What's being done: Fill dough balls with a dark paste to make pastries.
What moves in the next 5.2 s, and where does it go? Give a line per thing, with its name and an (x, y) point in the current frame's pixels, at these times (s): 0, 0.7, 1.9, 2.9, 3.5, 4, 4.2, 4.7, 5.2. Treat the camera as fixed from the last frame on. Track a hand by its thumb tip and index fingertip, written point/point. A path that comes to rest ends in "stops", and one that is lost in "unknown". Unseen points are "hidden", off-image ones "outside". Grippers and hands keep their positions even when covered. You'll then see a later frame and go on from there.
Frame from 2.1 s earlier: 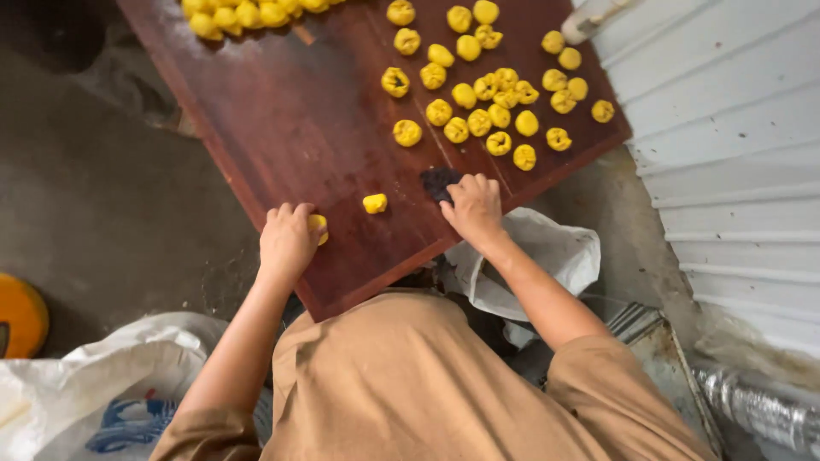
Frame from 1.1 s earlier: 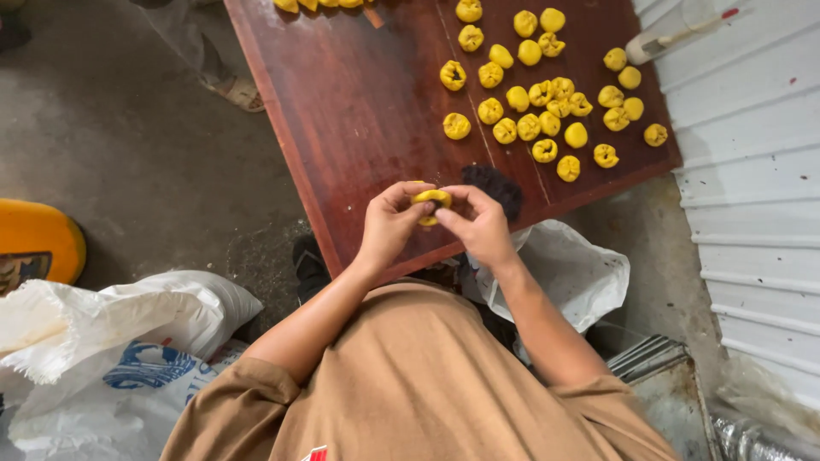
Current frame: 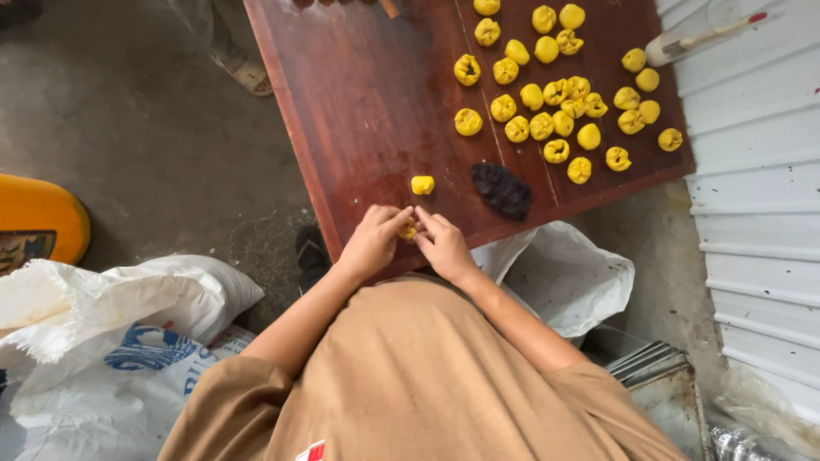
yellow dough ball: (407, 229) (402, 222) (617, 77) stops
yellow dough ball: (423, 184) (423, 184) (433, 185) (377, 199) (380, 189) (383, 180) (398, 183) (475, 188) (472, 188)
left hand: (396, 231)/(411, 211) (404, 233)/(398, 212) (429, 199)/(442, 178) (419, 151)/(408, 109) (373, 191)/(371, 159) (384, 160)/(381, 157) (395, 175)/(389, 159) (464, 181)/(468, 164) (484, 199)/(482, 167)
right hand: (416, 239)/(415, 208) (408, 232)/(403, 218) (576, 173)/(578, 160) (556, 188)/(556, 177) (514, 177)/(521, 168) (518, 179)/(518, 170) (537, 161)/(539, 151) (475, 190)/(482, 179) (471, 193)/(482, 172)

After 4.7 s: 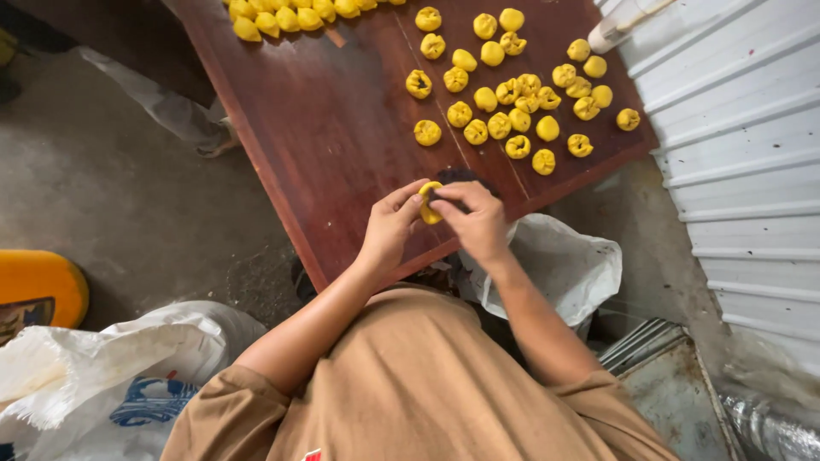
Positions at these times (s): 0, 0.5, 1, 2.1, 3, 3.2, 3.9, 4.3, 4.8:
yellow dough ball: (430, 202) (426, 203) (420, 215) (381, 231) (375, 233) (374, 234) (547, 114) stops
left hand: (419, 197)/(423, 180) (438, 212)/(432, 182) (419, 208)/(420, 191) (379, 246)/(377, 222) (332, 214)/(316, 194) (327, 217)/(313, 197) (328, 217)/(324, 195) (330, 221)/(331, 198) (326, 218)/(322, 199)
right hand: (430, 204)/(435, 193) (428, 208)/(436, 186) (434, 218)/(425, 211) (388, 240)/(384, 225) (356, 242)/(351, 204) (378, 245)/(367, 221) (486, 176)/(486, 169) (436, 88)/(435, 53) (349, 24)/(339, 1)

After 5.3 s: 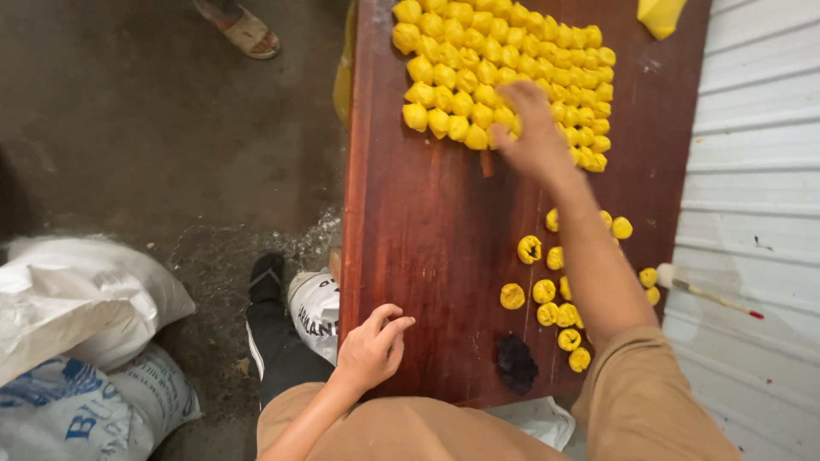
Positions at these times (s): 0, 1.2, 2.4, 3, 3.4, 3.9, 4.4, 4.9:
bunch of yellow dough pieces: (591, 51) (562, 65) (493, 295) stops
yellow dough ball: hidden hidden (437, 287) (416, 325) (401, 352) (375, 303) (451, 355) (479, 380)
left hand: (396, 333)/(407, 321) (397, 343)/(412, 333) (436, 311)/(422, 280) (421, 332)/(436, 311) (453, 311)/(461, 271) (364, 310)/(378, 279) (448, 362)/(446, 333) (482, 389)/(482, 366)
right hand: (499, 130)/(501, 89) (552, 73)/(558, 39) (541, 342)/(569, 306) (531, 384)/(539, 361) (535, 371)/(535, 363) (508, 340)/(516, 333) (532, 379)/(535, 357) (479, 385)/(494, 364)

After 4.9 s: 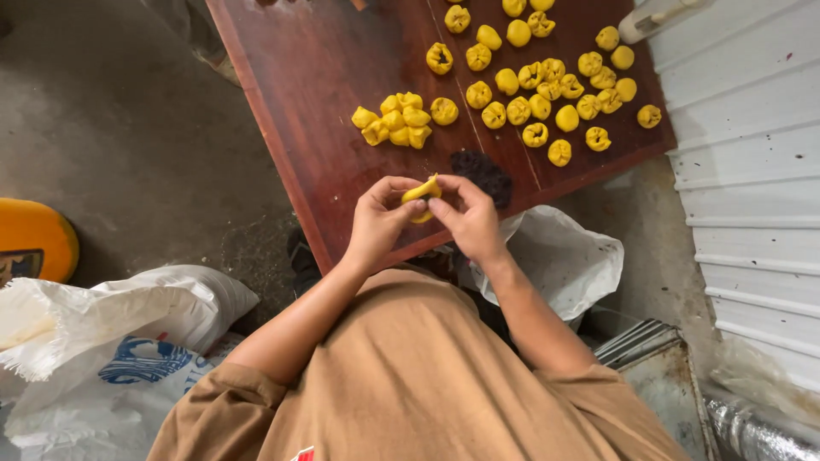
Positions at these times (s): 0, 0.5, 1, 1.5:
yellow dough ball: (422, 199) (407, 213) (390, 211) (384, 210)
left hand: (425, 203)/(418, 184) (414, 231)/(412, 197) (394, 231)/(376, 183) (378, 216)/(378, 205)
right hand: (424, 203)/(432, 180) (414, 217)/(419, 205) (398, 223)/(396, 205) (391, 212)/(391, 199)

